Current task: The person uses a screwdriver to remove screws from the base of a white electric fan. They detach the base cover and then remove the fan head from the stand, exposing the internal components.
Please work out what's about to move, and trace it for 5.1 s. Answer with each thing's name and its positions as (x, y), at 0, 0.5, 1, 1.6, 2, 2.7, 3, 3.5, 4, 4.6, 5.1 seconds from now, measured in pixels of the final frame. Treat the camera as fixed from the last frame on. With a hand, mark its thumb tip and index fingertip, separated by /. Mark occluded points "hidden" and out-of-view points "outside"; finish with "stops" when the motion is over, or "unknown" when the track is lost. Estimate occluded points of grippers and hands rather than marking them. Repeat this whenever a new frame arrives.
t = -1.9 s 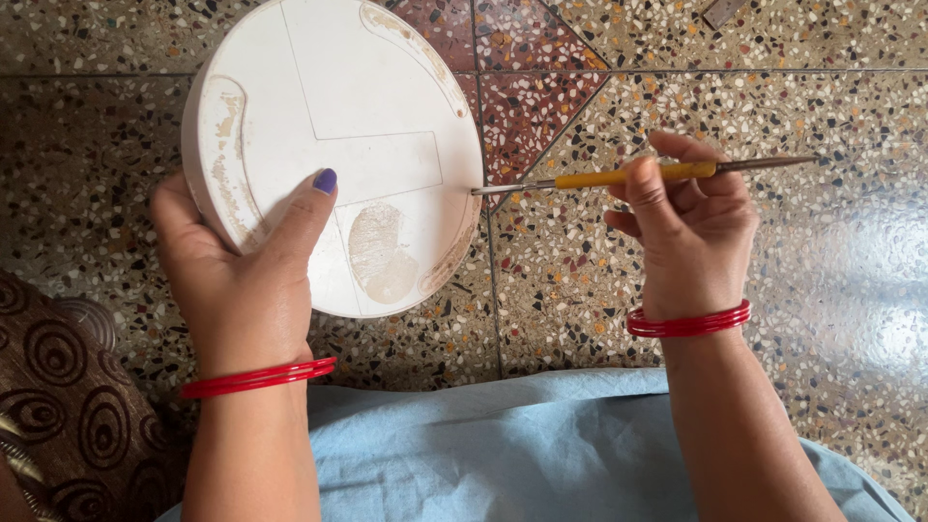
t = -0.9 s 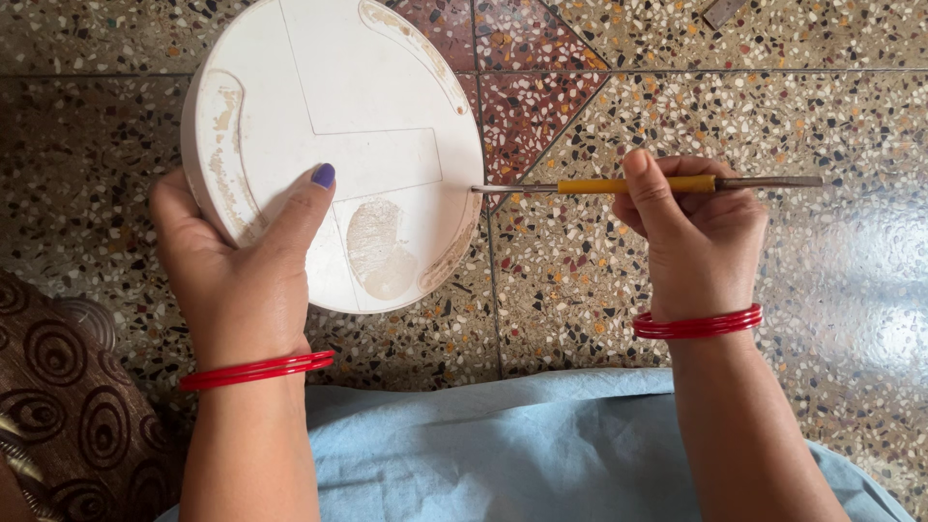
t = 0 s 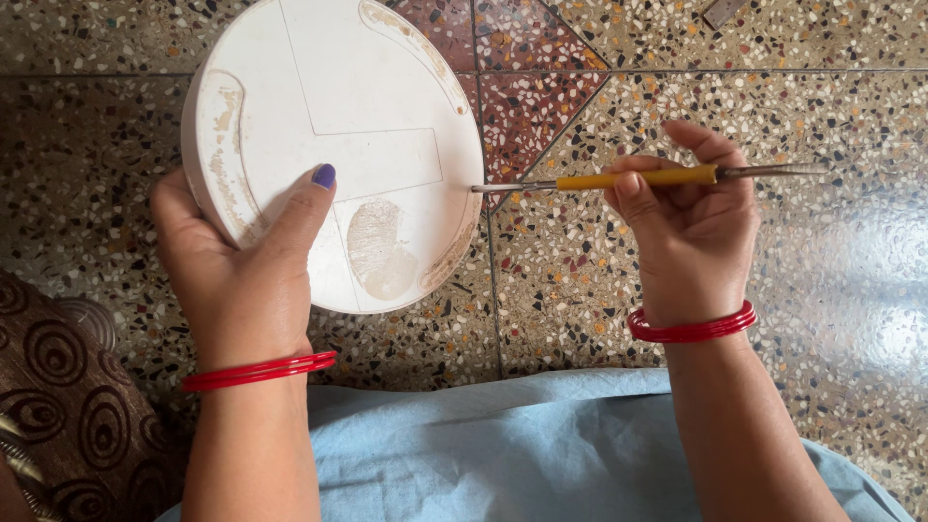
white folding electric fan: (334, 151) (334, 151) (334, 151) (336, 151) (335, 151) (336, 151) (335, 151) (335, 151) (334, 161) (348, 179) (348, 180)
yellow-handled screwdriver: (638, 178) (640, 178) (640, 170) (642, 171) (640, 183) (640, 181) (640, 190) (640, 187) (657, 181) (664, 162) (659, 164)
left hand: (319, 181)/(233, 148) (317, 181)/(233, 153) (317, 181)/(237, 153) (319, 182)/(235, 150) (319, 178)/(239, 151) (319, 183)/(237, 152) (318, 184)/(232, 151) (320, 184)/(236, 154) (315, 189)/(239, 134) (330, 204)/(249, 139) (327, 209)/(252, 146)
right hand: (624, 173)/(670, 126) (633, 169)/(653, 147) (656, 161)/(669, 140) (655, 173)/(669, 128) (647, 158)/(635, 168) (647, 163)/(631, 171) (633, 185)/(645, 166) (647, 168)/(652, 174) (663, 177)/(697, 147) (676, 156)/(704, 155) (674, 155)/(696, 153)

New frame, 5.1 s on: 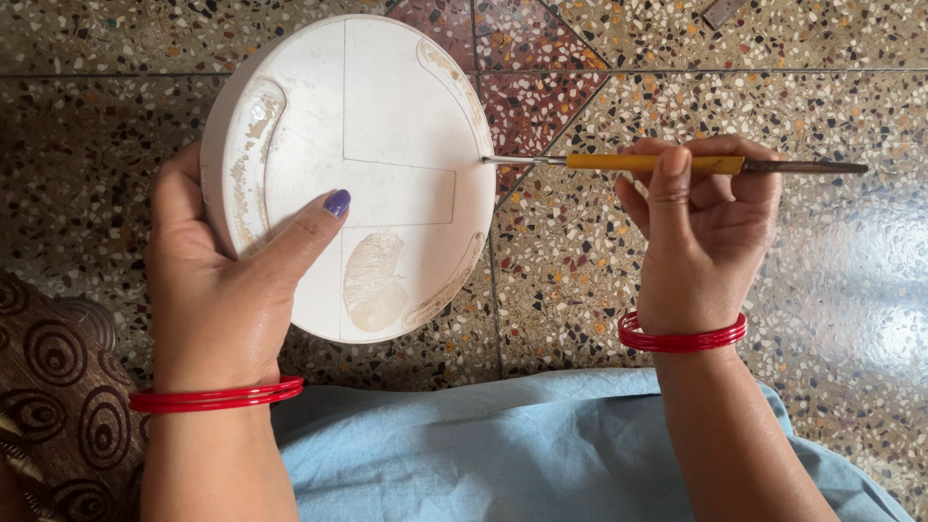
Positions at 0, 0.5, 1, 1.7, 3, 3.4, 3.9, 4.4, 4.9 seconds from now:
white folding electric fan: (349, 178) (346, 173) (350, 175) (349, 174) (349, 173) (350, 176) (361, 180) (389, 198) (390, 199)
yellow-handled screwdriver: (660, 164) (651, 177) (654, 175) (654, 173) (658, 160) (657, 160) (697, 146) (701, 141) (717, 147)
left hand: (328, 208)/(254, 144) (330, 197)/(247, 130) (333, 203)/(251, 140) (334, 196)/(247, 129) (333, 198)/(250, 135) (334, 201)/(252, 136) (353, 215)/(268, 134) (372, 230)/(302, 146) (373, 231)/(300, 142)
right hand: (674, 155)/(696, 153) (652, 170)/(691, 152) (659, 159)/(665, 165) (676, 156)/(693, 149) (716, 142)/(704, 131) (700, 156)/(703, 140) (742, 134)/(742, 136) (751, 134)/(751, 131) (783, 132)/(771, 142)

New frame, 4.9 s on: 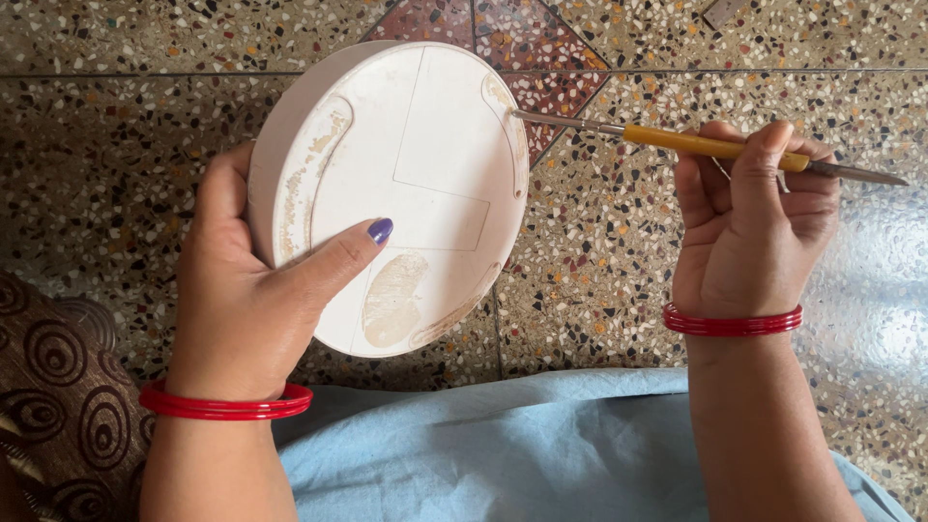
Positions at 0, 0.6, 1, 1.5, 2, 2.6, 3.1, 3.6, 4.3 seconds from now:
yellow-handled screwdriver: (713, 148) (703, 148) (701, 149) (699, 145) (694, 149) (690, 154) (701, 149) (690, 155) (697, 150)
right hand: (779, 133)/(767, 143) (753, 136)/(742, 141) (724, 147)/(740, 145) (753, 141)/(738, 143) (719, 155)/(748, 142) (730, 145)/(741, 143) (741, 139)/(739, 145) (720, 156)/(753, 136) (724, 149)/(755, 125)

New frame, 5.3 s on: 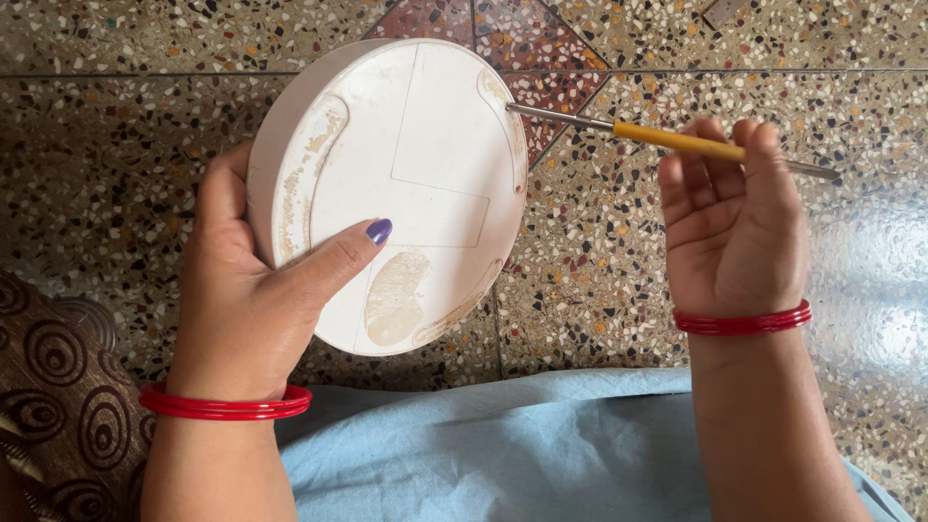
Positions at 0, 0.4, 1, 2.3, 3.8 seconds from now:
white folding electric fan: (389, 196) (389, 196) (390, 194) (385, 212) (438, 181)
yellow-handled screwdriver: (687, 144) (680, 151) (685, 153) (579, 274) (653, 273)
left hand: (371, 230)/(298, 143) (372, 229)/(299, 148) (374, 237)/(301, 144) (454, 330)/(457, 200) (350, 225)/(249, 173)
right hand: (776, 136)/(744, 139) (738, 141)/(731, 152) (749, 138)/(708, 151) (544, 292)/(527, 224) (651, 193)/(653, 193)

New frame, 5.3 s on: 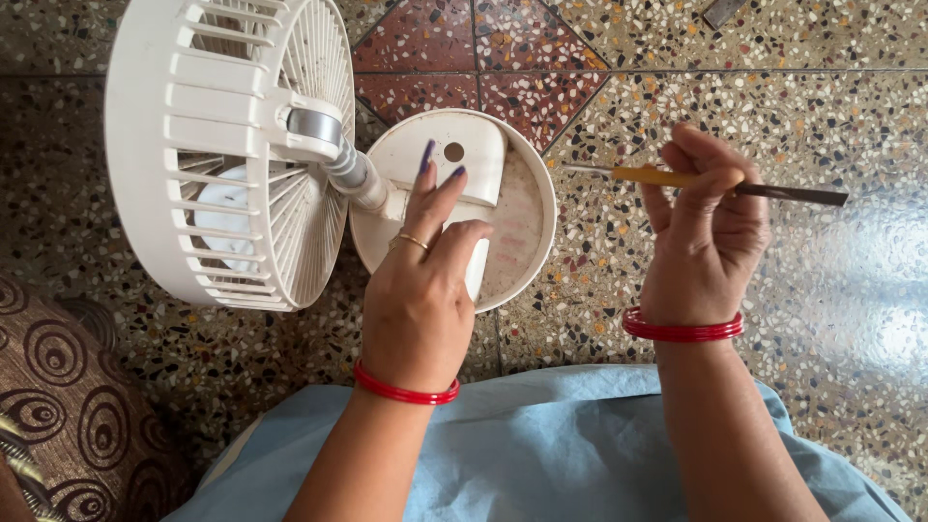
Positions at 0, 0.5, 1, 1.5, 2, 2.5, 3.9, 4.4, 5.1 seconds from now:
white folding electric fan: (345, 171) (348, 170) (348, 170) (348, 171) (348, 170) (380, 155) stops
yellow-handled screwdriver: (687, 181) (638, 191) (630, 191) (636, 187) (631, 189) (674, 185) (648, 182) (652, 190) (551, 220)
left hand: (452, 258)/(479, 232) (431, 250)/(381, 227) (432, 266)/(357, 222) (441, 298)/(341, 249) (481, 299)/(349, 245) (413, 308)/(352, 207) (375, 282)/(376, 215) (378, 286)/(377, 213) (384, 295)/(376, 215)
right hand: (720, 170)/(688, 145) (647, 183)/(634, 162) (614, 177)/(616, 158) (621, 178)/(625, 158) (615, 180)/(620, 162) (668, 171)/(672, 156) (645, 174)/(641, 160) (652, 178)/(646, 161) (546, 219)/(556, 192)

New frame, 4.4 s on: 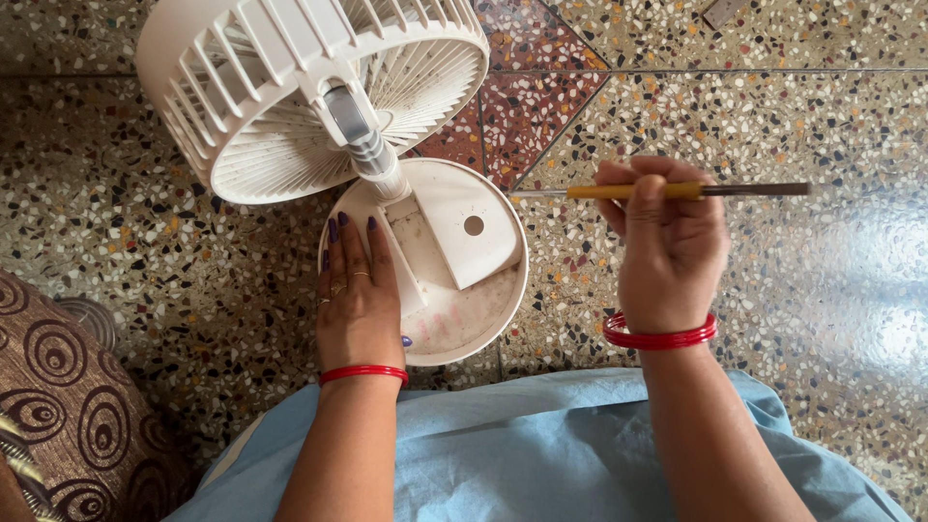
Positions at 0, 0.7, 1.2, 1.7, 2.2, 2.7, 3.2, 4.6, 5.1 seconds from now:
yellow-handled screwdriver: (645, 191) (545, 222) (547, 231) (553, 221) (547, 230) (649, 179) (630, 172) (543, 207) (541, 215)
left hand: (374, 289)/(371, 216) (380, 299)/(371, 218) (375, 289)/(372, 216) (375, 294)/(372, 213) (371, 292)/(373, 213) (372, 296)/(369, 213) (378, 292)/(371, 213) (415, 308)/(373, 212) (415, 180)/(363, 157)
right hand: (645, 179)/(639, 163) (540, 221)/(550, 195) (522, 235)/(536, 197) (537, 221)/(552, 192) (523, 233)/(536, 203) (626, 177)/(640, 162) (600, 176)/(615, 157) (517, 204)/(523, 190) (514, 215)/(515, 205)

